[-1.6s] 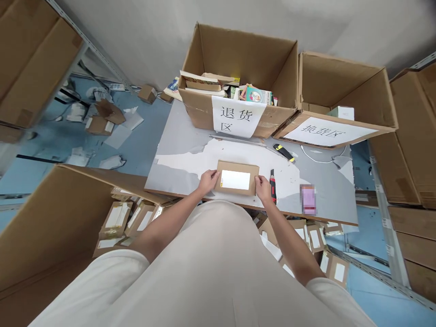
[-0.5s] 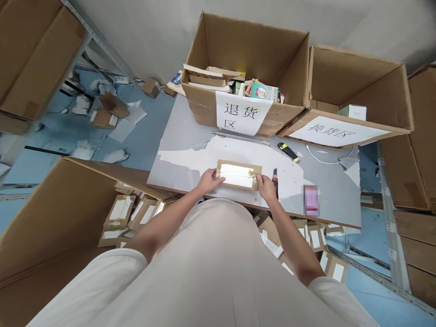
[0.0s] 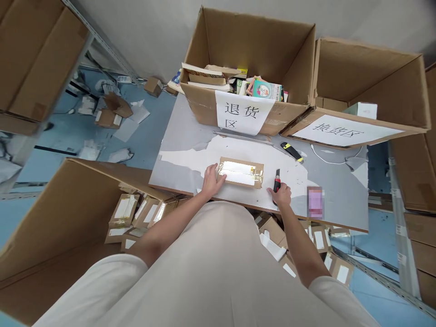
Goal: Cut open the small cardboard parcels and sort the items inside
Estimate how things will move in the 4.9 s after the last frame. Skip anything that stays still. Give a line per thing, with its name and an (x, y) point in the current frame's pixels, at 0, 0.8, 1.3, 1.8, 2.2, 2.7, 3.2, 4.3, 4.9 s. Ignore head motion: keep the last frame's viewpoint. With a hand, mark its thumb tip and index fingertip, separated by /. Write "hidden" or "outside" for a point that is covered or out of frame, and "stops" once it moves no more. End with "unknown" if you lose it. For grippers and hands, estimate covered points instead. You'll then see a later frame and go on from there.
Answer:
red and black utility knife: (277, 183) (239, 169) (278, 178) (279, 184) (275, 187) (269, 184) (261, 175) (273, 187) (270, 191)
left hand: (225, 176)/(219, 165) (230, 182)/(236, 179) (229, 181)/(236, 179) (238, 189)/(238, 166) (239, 186)/(239, 158) (243, 179)/(234, 155) (229, 179)/(228, 166) (231, 180)/(235, 158) (236, 185)/(236, 158)
right hand: (271, 187)/(280, 183) (249, 175)/(232, 169) (285, 183)/(264, 176) (281, 192)/(280, 180) (274, 193)/(269, 182) (265, 188)/(268, 185) (256, 176)/(259, 175) (270, 190)/(274, 180) (267, 194)/(271, 184)

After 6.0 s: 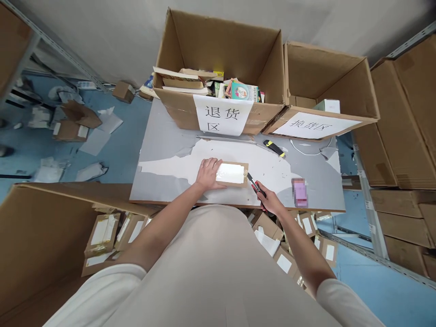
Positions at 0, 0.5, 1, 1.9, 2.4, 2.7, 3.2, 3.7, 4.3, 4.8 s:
small cardboard parcel with white label: (228, 174) (228, 179) (229, 180) (224, 176) (224, 172) (225, 172) (226, 178) (239, 177) (239, 175) (236, 171)
red and black utility knife: (257, 188) (254, 202) (260, 197) (269, 190) stops
left hand: (225, 187)/(222, 161) (226, 188)/(223, 162) (225, 188)/(222, 166) (216, 192)/(221, 181) (213, 195)/(217, 180) (208, 186)/(212, 165) (207, 183)/(213, 167) (228, 179)/(227, 182) (222, 191)/(223, 164) (221, 190)/(219, 159)

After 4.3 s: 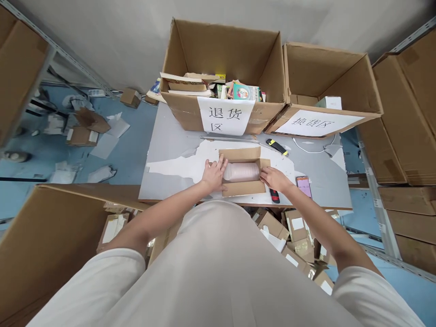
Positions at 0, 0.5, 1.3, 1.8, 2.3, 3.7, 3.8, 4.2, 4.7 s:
small cardboard parcel with white label: (243, 172) (240, 168) (238, 167) (253, 198) stops
white foam wrapping sheet: (241, 171) (233, 172) (233, 169) (245, 163) (236, 186) (177, 161) stops
left hand: (227, 189)/(227, 162) (226, 188)/(223, 158) (227, 186)/(225, 158) (241, 176)/(223, 134) (217, 173)/(220, 170) (227, 168)/(224, 161) (226, 168)/(223, 162) (224, 165)/(228, 159) (222, 169)/(227, 167)
right hand: (262, 179)/(262, 179) (245, 178)/(241, 165) (242, 173)/(240, 169) (257, 157)/(247, 144) (246, 162)/(232, 156) (263, 143)/(256, 134) (262, 138)/(255, 129) (264, 135)/(254, 127) (254, 138)/(249, 135)

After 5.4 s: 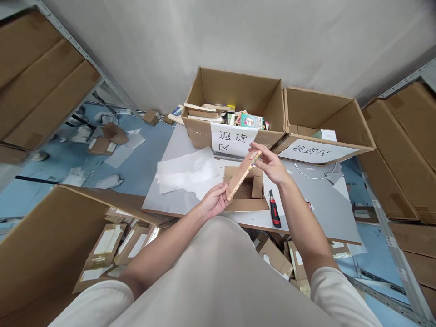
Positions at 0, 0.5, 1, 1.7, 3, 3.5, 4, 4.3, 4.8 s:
small cardboard parcel with white label: (247, 190) (247, 190) (247, 190) (247, 190) (248, 178) (247, 184) (269, 198) (297, 214) (331, 314)
white foam wrapping sheet: (187, 173) (187, 173) (188, 171) (202, 175) (233, 173) (233, 168) (229, 179) (255, 191) (296, 252)
small pink illustrated book: (243, 174) (235, 159) (254, 103) (249, 120) stops
left hand: (229, 185)/(230, 185) (229, 187)/(234, 189) (200, 189)/(190, 174) (198, 181)/(197, 180) (230, 198)/(226, 187) (238, 193)/(230, 186) (249, 217)/(244, 204) (270, 228)/(268, 218) (294, 289)/(295, 277)
right hand: (255, 162)/(250, 148) (254, 150)/(249, 146) (268, 104)/(265, 107) (271, 194)/(271, 188) (253, 204)/(273, 187) (259, 203)/(264, 188) (295, 209)/(296, 197) (320, 249)/(320, 225) outside

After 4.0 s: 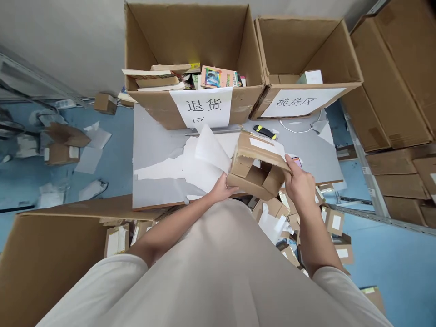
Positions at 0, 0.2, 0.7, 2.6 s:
small cardboard parcel with white label: (259, 166) (288, 176) (321, 244) hidden
white foam wrapping sheet: (211, 159) (240, 166) (289, 208) hidden
left hand: (242, 190)/(235, 178) (264, 195)/(261, 186) (291, 235)/(292, 225) (147, 248)/(152, 244)
right hand: (285, 172)/(286, 158) (312, 202)/(312, 181) (301, 270)/(327, 275) (159, 226)/(152, 209)

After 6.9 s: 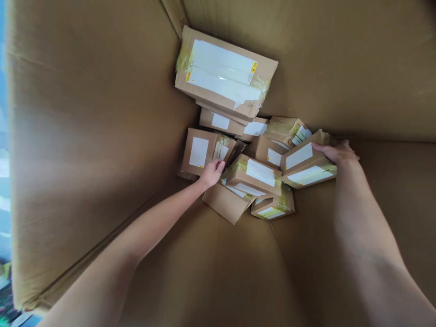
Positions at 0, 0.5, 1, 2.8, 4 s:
long taped parcel with white labels: (308, 161) (268, 169) (230, 177) (214, 133) (201, 103)
left hand: (231, 160)/(228, 165) (208, 135)/(225, 142) (202, 148)/(211, 146) (186, 159)/(154, 121) (210, 193)/(205, 189)

